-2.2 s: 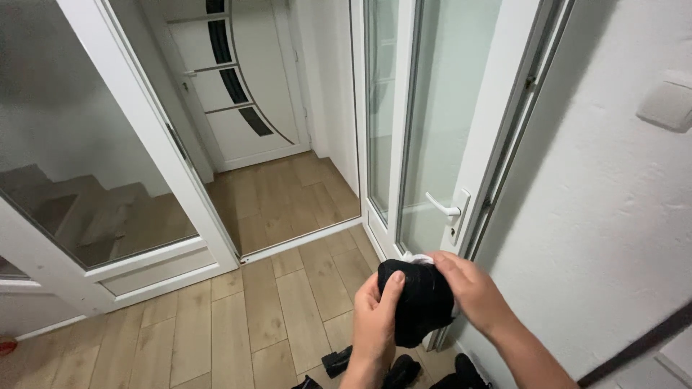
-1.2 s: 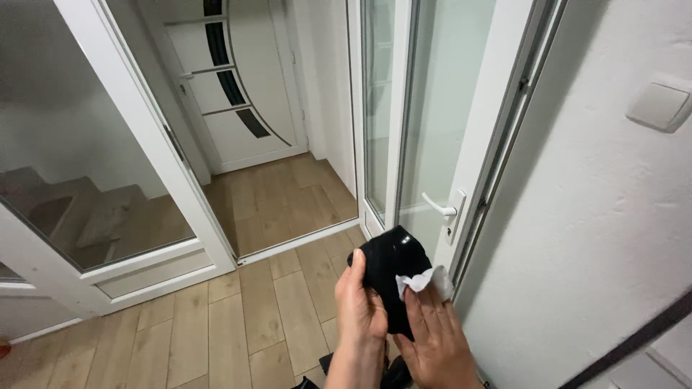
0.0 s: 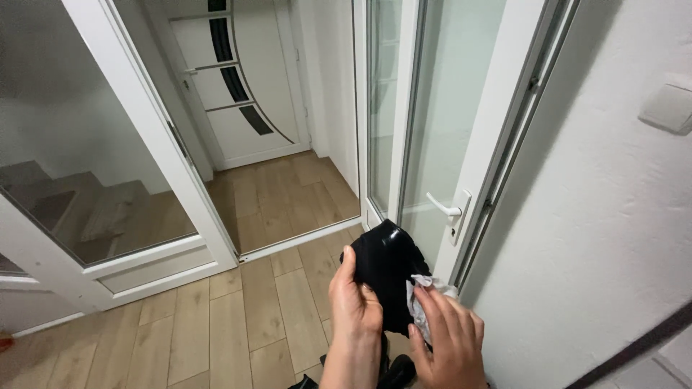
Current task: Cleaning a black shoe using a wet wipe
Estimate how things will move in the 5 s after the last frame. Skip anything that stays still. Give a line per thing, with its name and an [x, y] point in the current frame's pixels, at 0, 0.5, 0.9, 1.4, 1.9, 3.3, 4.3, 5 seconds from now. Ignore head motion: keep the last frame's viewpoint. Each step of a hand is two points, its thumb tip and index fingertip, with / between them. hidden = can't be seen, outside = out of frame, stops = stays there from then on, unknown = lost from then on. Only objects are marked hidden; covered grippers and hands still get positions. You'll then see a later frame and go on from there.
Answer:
black sneaker: [389, 276] [388, 275] [392, 280] [397, 284] [409, 285] [405, 281] [399, 283] [404, 285]
white wet wipe: [426, 297] [433, 309] [456, 321] [472, 310] [491, 291] [438, 266] [475, 275] [492, 267]
left hand: [348, 248]/[361, 246] [340, 246]/[352, 244] [331, 248]/[340, 243] [330, 252]/[343, 245] [408, 284]/[400, 291] [394, 279]/[408, 273] [382, 277]/[395, 272] [379, 279]/[396, 280]
right hand: [413, 326]/[418, 291] [418, 338]/[425, 307] [448, 337]/[451, 315] [468, 313]/[465, 297] [484, 297]/[480, 294] [421, 299]/[419, 261] [483, 295]/[479, 277] [504, 267]/[497, 269]

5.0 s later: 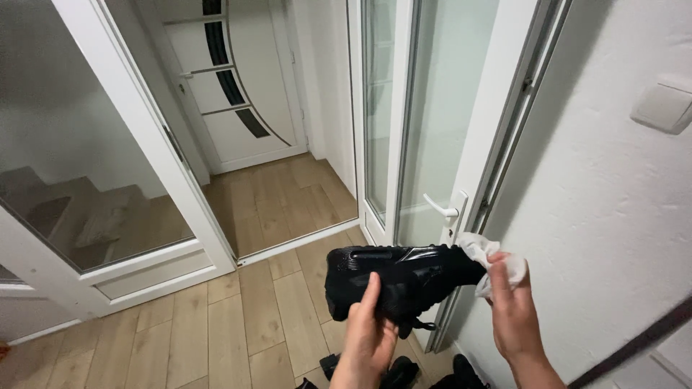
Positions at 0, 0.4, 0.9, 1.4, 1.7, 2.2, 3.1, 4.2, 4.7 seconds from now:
black sneaker: [402, 281] [406, 277] [413, 293] [419, 299] [420, 301] [428, 299] [418, 303] [406, 293] [410, 282]
white wet wipe: [489, 261] [492, 256] [478, 255] [482, 252] [481, 249] [504, 243] [466, 244] [421, 289] [438, 288]
left hand: [377, 275]/[394, 276] [429, 306]/[404, 308] [436, 307]/[436, 295] [436, 307]/[431, 309] [431, 310]/[416, 306] [398, 290]/[392, 301] [395, 294]/[394, 314] [420, 314]/[418, 329] [411, 300]/[408, 304]
right hand: [500, 262]/[493, 263] [504, 261]/[493, 255] [470, 258]/[471, 243] [487, 248]/[494, 275] [492, 242]/[497, 269] [516, 234]/[497, 222] [479, 240]/[468, 251] [431, 309]/[413, 286] [460, 298]/[443, 283]

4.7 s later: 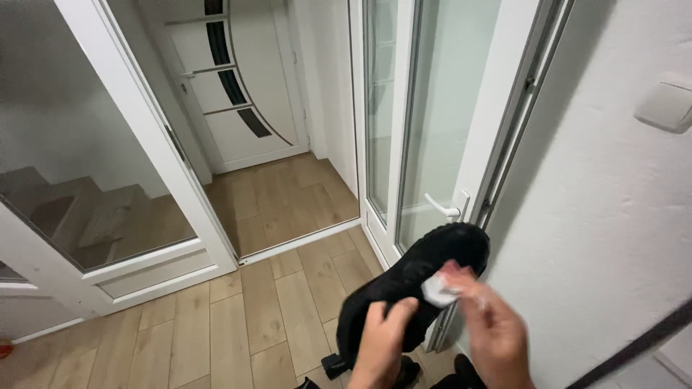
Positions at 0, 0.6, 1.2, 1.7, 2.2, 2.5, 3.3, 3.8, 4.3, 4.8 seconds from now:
black sneaker: [411, 283] [409, 290] [406, 276] [408, 276] [403, 258] [402, 256] [396, 267] [400, 272] [411, 281] [423, 291]
white wet wipe: [439, 289] [429, 282] [397, 338] [428, 264] [394, 307] [396, 319] [411, 311] [417, 267] [431, 228] [443, 221]
left hand: [412, 301]/[409, 304] [384, 291]/[393, 284] [382, 274]/[387, 282] [389, 276]/[393, 264] [374, 263]/[383, 259] [372, 262]/[379, 260] [362, 260]/[381, 249] [390, 264]/[396, 251] [411, 280]/[414, 259] [418, 297]/[422, 278]
right hand: [461, 298]/[444, 284] [434, 303]/[420, 274] [405, 352]/[386, 325] [432, 282]/[428, 249] [395, 320]/[387, 287] [397, 335]/[386, 302] [412, 339]/[410, 301] [422, 280]/[416, 243] [432, 234]/[425, 207] [437, 221]/[423, 209]

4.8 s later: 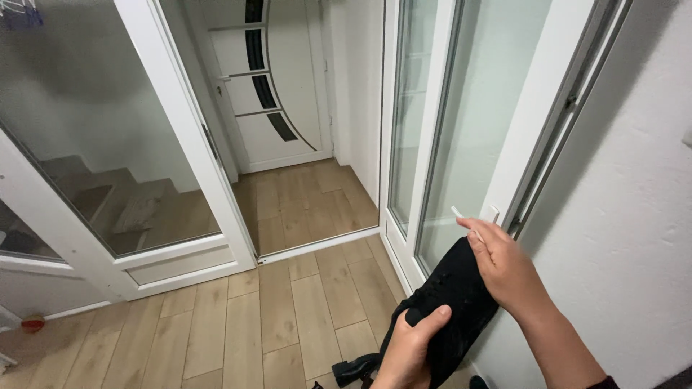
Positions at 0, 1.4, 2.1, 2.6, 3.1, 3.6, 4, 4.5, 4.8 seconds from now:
black sneaker: [454, 303] [460, 320] [439, 318] [432, 312] [434, 306] [445, 306] [441, 312] stops
white wet wipe: [478, 234] [474, 237] [442, 266] [435, 284] [453, 283] [486, 221] [464, 229] stops
left hand: [450, 308]/[453, 290] [439, 324]/[413, 344] [427, 305]/[406, 330] [422, 302]/[401, 327] [415, 301]/[397, 328] [422, 308]/[402, 333] [416, 304]/[395, 329] [412, 302]/[390, 326] [410, 300]/[390, 323]
right hand: [473, 234]/[457, 221] [472, 242]/[460, 243] [442, 279]/[440, 246] [433, 301]/[435, 261] [464, 293]/[458, 276] [493, 229]/[498, 223] [467, 242]/[458, 225] [460, 270]/[460, 232] [455, 297]/[457, 230]

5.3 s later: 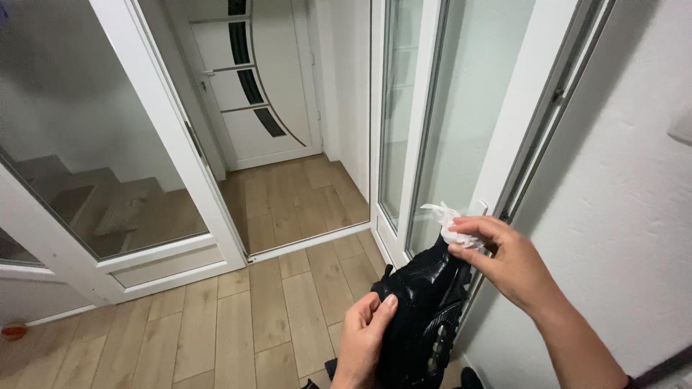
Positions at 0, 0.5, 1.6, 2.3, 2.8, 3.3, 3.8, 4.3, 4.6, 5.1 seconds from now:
black sneaker: [423, 309] [419, 304] [404, 266] [419, 271] [426, 276] [425, 282] [432, 298] [433, 300] [433, 300] [413, 302]
white wet wipe: [455, 228] [441, 245] [409, 306] [423, 321] [429, 328] [444, 314] [468, 306] [474, 312] [467, 309] [429, 289]
left hand: [393, 296]/[372, 321] [391, 291]/[368, 319] [385, 269]/[370, 296] [401, 264]/[388, 290] [403, 266]/[389, 290] [421, 269]/[420, 294] [433, 313]/[433, 295] [453, 329]/[449, 310] [452, 317]/[450, 296] [447, 315]/[445, 288]
right hand: [451, 250]/[449, 234] [447, 265]/[442, 248] [417, 324]/[407, 316] [422, 345]/[420, 326] [417, 360]/[429, 335] [428, 354]/[441, 318] [448, 344]/[461, 298] [455, 338]/[466, 302] [466, 331]/[470, 319] [440, 319]/[432, 285]

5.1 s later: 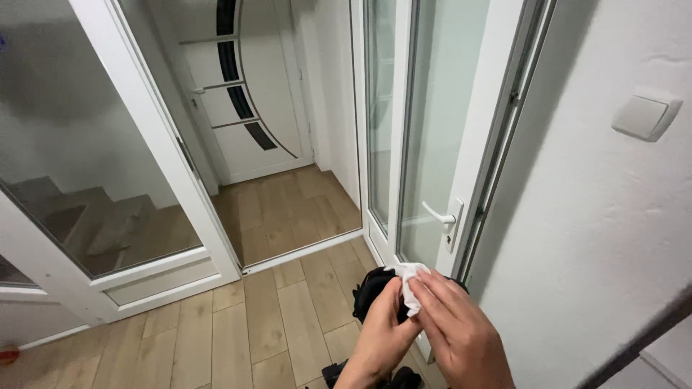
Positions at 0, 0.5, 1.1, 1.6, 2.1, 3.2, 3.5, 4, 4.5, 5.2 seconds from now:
black sneaker: [398, 298] [393, 294] [413, 304] [389, 296] [381, 292] [397, 299] [394, 300] [391, 299] [409, 309] [419, 314]
white wet wipe: [410, 283] [408, 284] [429, 273] [403, 290] [400, 281] [417, 309] [426, 308] [427, 303] [437, 296] [454, 280]
left hand: [429, 308]/[427, 283] [422, 314]/[429, 295] [430, 322]/[413, 321] [419, 303]/[419, 279] [417, 304]/[422, 290] [415, 315]/[408, 311] [424, 311]/[417, 311] [422, 317]/[417, 312] [428, 327]/[416, 320] [424, 315]/[417, 308]
right hand: [420, 310]/[413, 279] [424, 292]/[406, 265] [439, 269]/[426, 265] [409, 304]/[405, 270] [410, 287]/[402, 257] [415, 319]/[411, 301] [421, 312]/[420, 303] [427, 303]/[430, 299] [436, 275]/[434, 287] [452, 277]/[448, 282]

